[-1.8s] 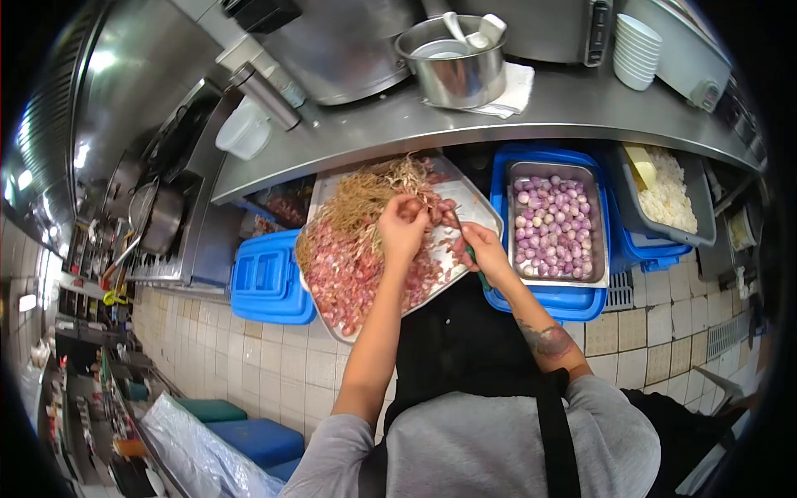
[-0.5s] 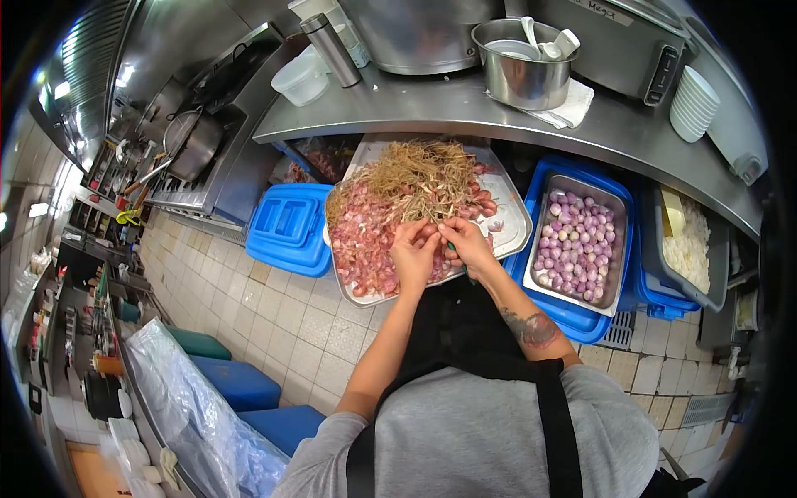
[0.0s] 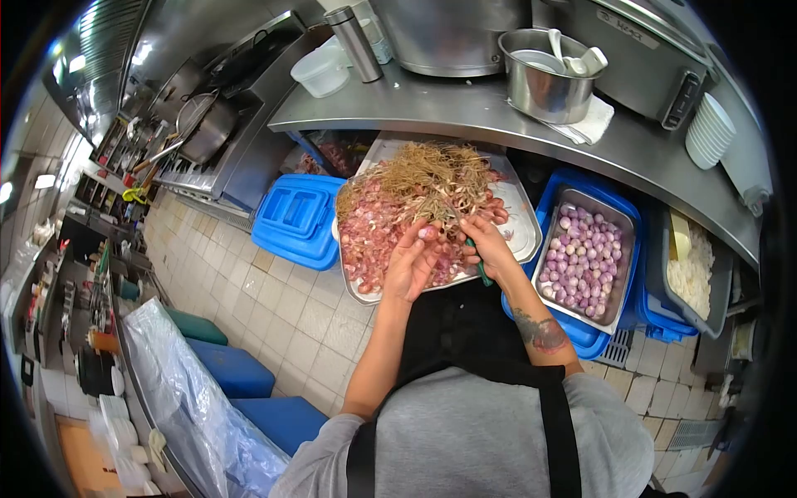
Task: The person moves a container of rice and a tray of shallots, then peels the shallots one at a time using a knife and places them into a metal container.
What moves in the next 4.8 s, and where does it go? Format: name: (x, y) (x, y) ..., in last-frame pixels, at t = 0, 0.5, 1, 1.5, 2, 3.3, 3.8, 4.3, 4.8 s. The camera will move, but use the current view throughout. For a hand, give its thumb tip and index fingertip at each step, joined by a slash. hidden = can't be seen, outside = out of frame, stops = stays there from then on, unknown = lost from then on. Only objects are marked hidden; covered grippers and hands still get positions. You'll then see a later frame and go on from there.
small green-handled knife: (471, 244) (441, 250) (442, 249) (439, 247) (440, 253) (454, 239) (443, 247) (446, 248) (450, 249)
single shallot: (428, 233) (408, 238) (420, 240) (417, 241) (415, 238) (416, 240) (412, 241) (414, 240) (419, 240)
left hand: (421, 241)/(424, 220) (415, 245)/(403, 227) (426, 253)/(411, 241) (420, 248)/(410, 229) stops
right hand: (462, 220)/(462, 226) (432, 255)/(427, 232) (433, 248)/(425, 238) (433, 237)/(429, 236) (437, 240)/(428, 232) (446, 230)/(437, 220) (435, 247)/(424, 229) (435, 247)/(425, 228) (440, 243)/(427, 232)

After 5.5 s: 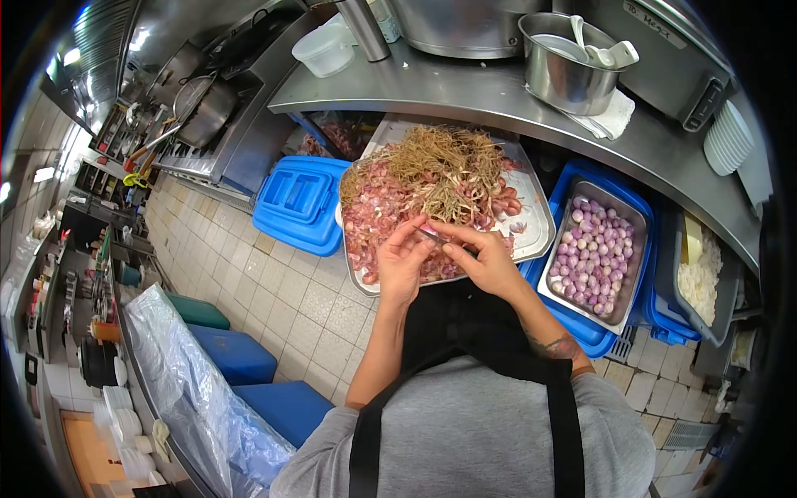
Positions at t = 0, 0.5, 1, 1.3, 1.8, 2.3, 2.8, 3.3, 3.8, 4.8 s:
small green-handled knife: (453, 243) (470, 231) (452, 240) (468, 240) (451, 242) (467, 232) (452, 242) (464, 234) (447, 243) (462, 232)
left hand: (432, 242)/(424, 215) (436, 243)/(426, 213) (430, 239)/(421, 215) (433, 239)/(424, 214) (429, 239)/(419, 215) (430, 238)/(422, 213) (425, 236)/(419, 216) (414, 235)/(410, 211) (423, 239)/(409, 218) (415, 237)/(409, 212)
right hand: (449, 249)/(438, 224) (461, 226)/(449, 213) (451, 243)/(441, 223) (461, 227)/(449, 216) (448, 245)/(438, 223) (461, 223)/(449, 211) (446, 246)/(437, 222) (452, 234)/(443, 217) (439, 245)/(431, 222) (452, 233)/(444, 211)

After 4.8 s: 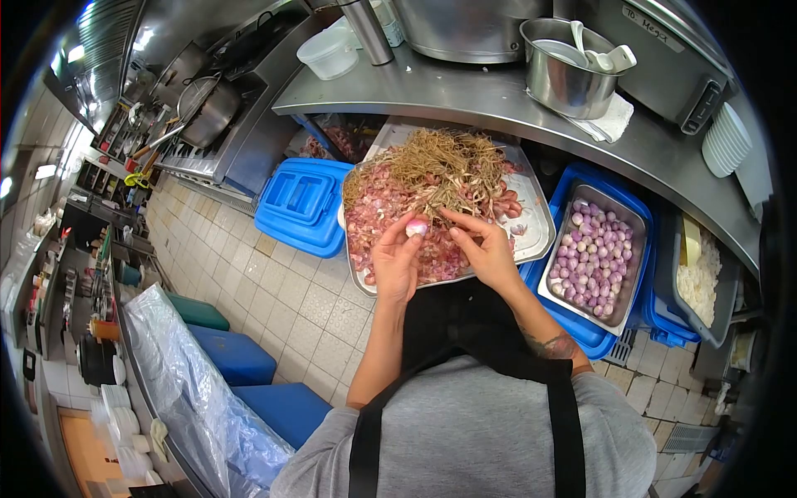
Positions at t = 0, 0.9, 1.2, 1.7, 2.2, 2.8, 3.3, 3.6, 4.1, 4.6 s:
small green-handled knife: (464, 232) (446, 243) (458, 242) (448, 243) (461, 235) (461, 240) (453, 243) (460, 255) (462, 241) (456, 246)
single shallot: (416, 228) (419, 234) (426, 239) (422, 235) (425, 235) (425, 234) (423, 237) (426, 238) (422, 236) (424, 242)
left hand: (418, 237)/(412, 212) (425, 241)/(418, 218) (429, 245)/(422, 221) (428, 244)/(421, 220) (428, 246)/(416, 215) (425, 245)/(419, 221) (424, 246)/(417, 220) (424, 249)/(421, 222) (424, 245)/(419, 220) (429, 251)/(424, 228)
right hand: (454, 233)/(446, 211) (443, 251)/(433, 231) (447, 245)/(436, 229) (447, 250)/(437, 232) (456, 227)/(445, 216) (451, 240)/(436, 226) (447, 249)/(436, 226) (455, 241)/(439, 229) (456, 246)/(445, 222) (451, 253)/(438, 234)

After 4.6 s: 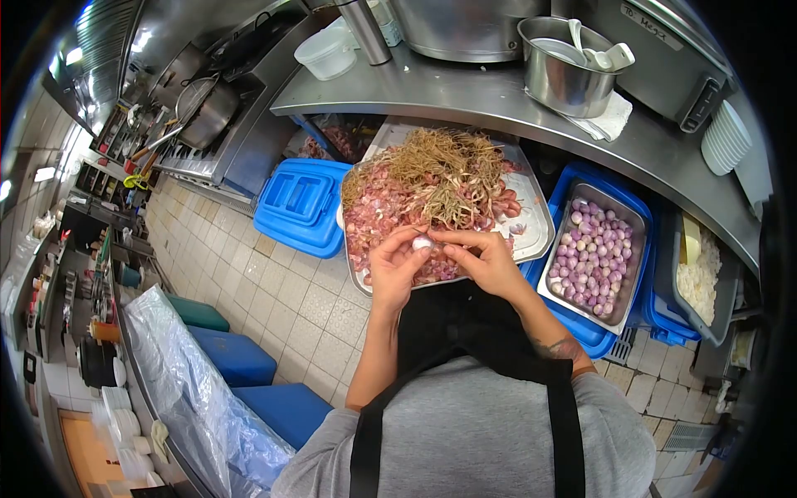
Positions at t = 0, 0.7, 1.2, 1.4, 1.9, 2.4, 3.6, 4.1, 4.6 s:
small green-handled knife: (455, 247) (465, 242) (448, 252) (448, 251) (487, 232) hidden hidden hidden hidden
single shallot: (422, 243) (425, 240) (419, 239) (420, 241) (447, 240) hidden hidden hidden hidden
bunch of shallots with dried stalks: (451, 169) (451, 169) (451, 169) (451, 169) (451, 169) (451, 169) (467, 176) (472, 175) (461, 170)
left hand: (427, 252)/(423, 228) (429, 253)/(419, 220) (428, 253)/(419, 224) (430, 256)/(423, 226) (453, 250)/(440, 212) (581, 232)/(586, 204) (471, 162)/(470, 141) (483, 215)/(486, 199) (436, 156)/(449, 144)
right hand: (449, 254)/(437, 234) (460, 230)/(446, 217) (450, 258)/(436, 236) (450, 259)/(435, 237) (475, 226)/(470, 212) (505, 247)/(504, 227) (522, 234)/(523, 221) (513, 211)/(505, 200) (487, 160)/(489, 152)

